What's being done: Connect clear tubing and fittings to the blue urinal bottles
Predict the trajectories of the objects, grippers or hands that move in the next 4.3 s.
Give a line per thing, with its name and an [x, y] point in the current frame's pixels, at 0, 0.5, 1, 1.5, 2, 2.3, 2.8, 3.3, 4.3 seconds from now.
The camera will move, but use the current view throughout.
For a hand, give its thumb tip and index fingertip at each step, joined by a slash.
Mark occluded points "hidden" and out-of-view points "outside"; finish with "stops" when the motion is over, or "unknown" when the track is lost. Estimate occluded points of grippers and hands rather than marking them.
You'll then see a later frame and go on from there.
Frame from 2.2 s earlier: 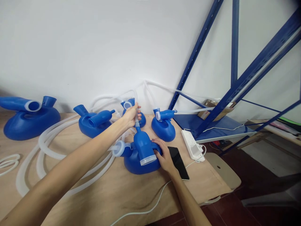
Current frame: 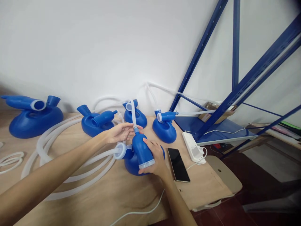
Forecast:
left hand: [137, 124]/[140, 129] [136, 129]/[133, 135] [135, 130]/[133, 134] [134, 130]/[131, 136] [134, 131]/[128, 135] [134, 133]/[130, 138] [133, 135]/[129, 137] [135, 132]/[130, 137] [136, 128]/[137, 126]

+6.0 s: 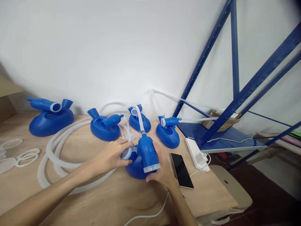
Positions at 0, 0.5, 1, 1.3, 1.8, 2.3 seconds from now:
blue urinal bottle with lidded funnel: [143, 160] [107, 127] [77, 100] [71, 107] [78, 119] [98, 123]
blue urinal bottle: [104, 128] [104, 128] [103, 127] [103, 127] [113, 137] [146, 153]
blue funnel attachment: [112, 121] [112, 121] [112, 120] [111, 121] [119, 117] [158, 145]
long clear tube with cap: [140, 117] [102, 87] [61, 53] [63, 58] [81, 72] [85, 76]
right hand: [141, 179]/[153, 141] [137, 142]/[138, 132] [101, 135]/[123, 117] [103, 133]/[124, 117] [123, 138]/[138, 112] [156, 163]/[176, 142]

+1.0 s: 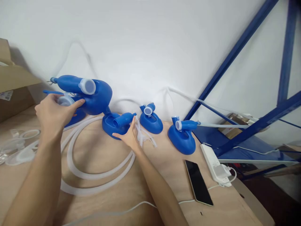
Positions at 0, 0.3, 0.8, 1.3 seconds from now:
blue urinal bottle with lidded funnel: [90, 96] [84, 103] [91, 116] [110, 121]
blue urinal bottle: [115, 126] [115, 127] [129, 142] [164, 162]
blue funnel attachment: [124, 119] [124, 121] [135, 119] [177, 153]
long clear tube with cap: [75, 43] [78, 49] [95, 65] [99, 70]
left hand: [84, 101]/[67, 101] [81, 106]/[65, 109] [84, 112]/[71, 113] [100, 120]/[93, 113]
right hand: [112, 134]/[135, 116] [114, 132]/[136, 116] [137, 141]/[154, 114] [172, 173]/[196, 152]

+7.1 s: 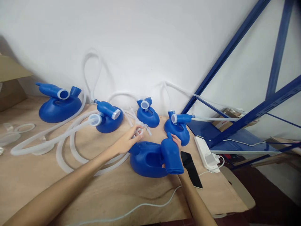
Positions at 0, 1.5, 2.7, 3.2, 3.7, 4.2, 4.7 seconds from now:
blue urinal bottle: [149, 159] [150, 161] [153, 161] [153, 159] [153, 156] [152, 154] [155, 153]
blue funnel attachment: [172, 156] [145, 142] [157, 143] [164, 143] [165, 144] stops
small white plastic ring: [137, 133] hidden [129, 135] [132, 134] [134, 133] [136, 132] [141, 127]
white funnel rim ring: hidden [138, 141] [151, 147] [156, 150] [160, 153] [162, 154] [162, 150]
left hand: [143, 134]/[143, 129] [141, 154]/[157, 126] [144, 153]/[159, 156] [166, 164]/[176, 164] [141, 126]/[141, 120] [137, 113]/[136, 113] [146, 132]/[144, 123]
right hand: [156, 163]/[170, 138] [134, 151]/[134, 139] [165, 144]/[160, 143] unknown

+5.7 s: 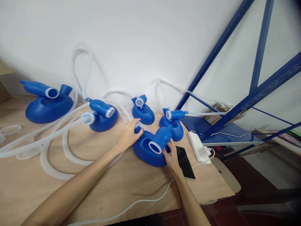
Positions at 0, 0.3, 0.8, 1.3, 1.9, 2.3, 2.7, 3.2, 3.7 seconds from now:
left hand: [141, 128]/[141, 120] [139, 127]/[142, 120] [146, 130]/[144, 128] unknown

